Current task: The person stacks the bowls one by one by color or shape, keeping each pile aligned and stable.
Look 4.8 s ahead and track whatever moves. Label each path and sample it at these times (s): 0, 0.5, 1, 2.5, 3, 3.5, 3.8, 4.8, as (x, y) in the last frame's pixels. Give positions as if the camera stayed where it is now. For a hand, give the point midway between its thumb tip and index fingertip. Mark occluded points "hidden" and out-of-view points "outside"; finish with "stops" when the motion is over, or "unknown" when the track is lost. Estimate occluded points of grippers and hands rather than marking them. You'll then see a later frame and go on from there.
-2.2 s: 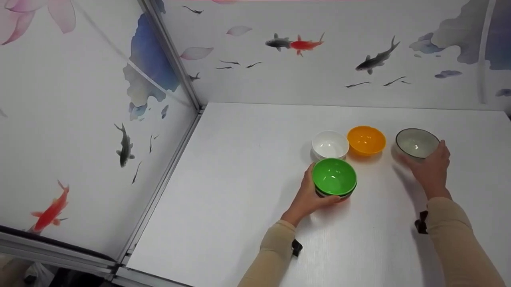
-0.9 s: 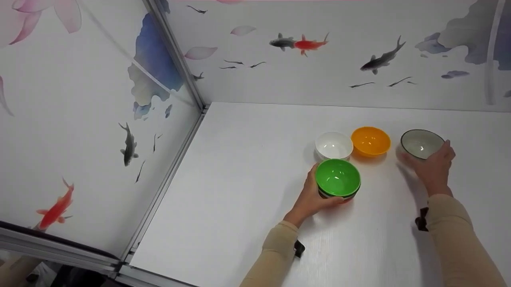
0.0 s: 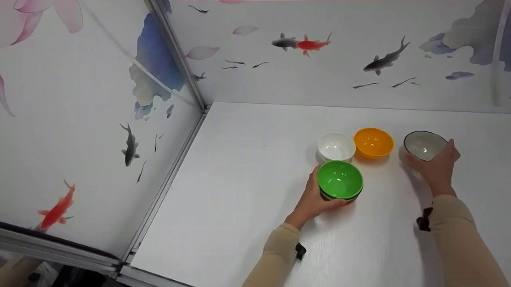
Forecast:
pale gray-green ceramic bowl with dark rim: (426, 147) (425, 148) (425, 149) (426, 151) (424, 153) (420, 154) (417, 155) (402, 159)
right hand: (431, 147) (431, 148) (432, 150) (433, 152) (432, 154) (429, 154) (425, 155) (411, 160)

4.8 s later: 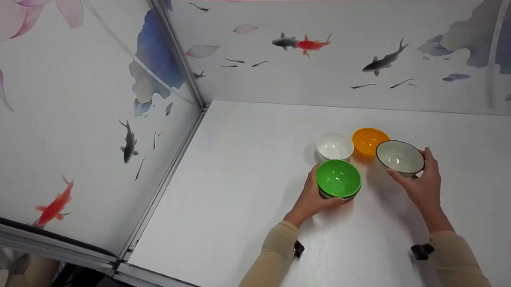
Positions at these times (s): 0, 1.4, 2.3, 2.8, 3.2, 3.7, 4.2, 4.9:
pale gray-green ceramic bowl with dark rim: (400, 159) (367, 162) (344, 172) (339, 175) stops
right hand: (408, 159) (375, 163) (353, 174) (349, 176) stops

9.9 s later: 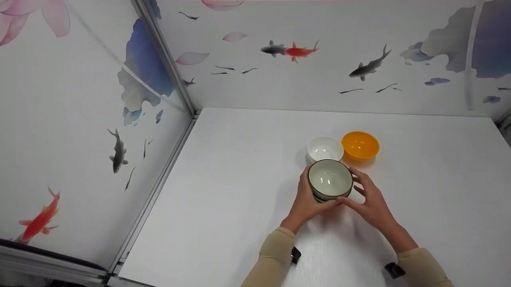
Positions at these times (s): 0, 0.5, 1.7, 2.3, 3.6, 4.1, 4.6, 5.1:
right hand: (345, 183) (346, 183) (361, 164) (368, 155) (372, 148) stops

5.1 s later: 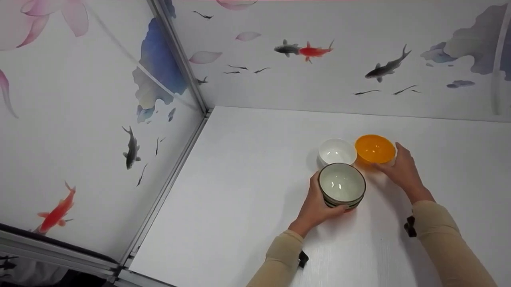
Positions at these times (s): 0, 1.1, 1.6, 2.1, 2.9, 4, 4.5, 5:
orange plastic bowl: (375, 151) (375, 150) (375, 150) (377, 152) (379, 156) (377, 156) (374, 154) (366, 157)
right hand: (386, 153) (379, 154) (378, 155) (380, 156) (384, 160) (385, 161) (383, 159) (376, 162)

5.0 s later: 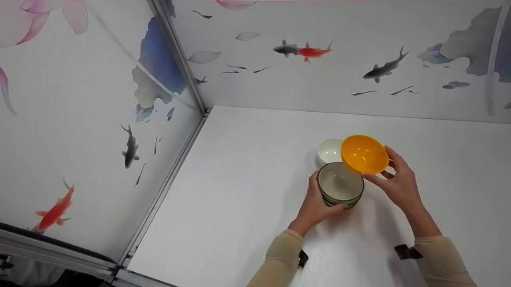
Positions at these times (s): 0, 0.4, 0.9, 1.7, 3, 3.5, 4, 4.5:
orange plastic bowl: (365, 155) (358, 159) (350, 166) (342, 176) (342, 179) stops
right hand: (375, 161) (369, 164) (362, 170) (355, 178) (353, 183) stops

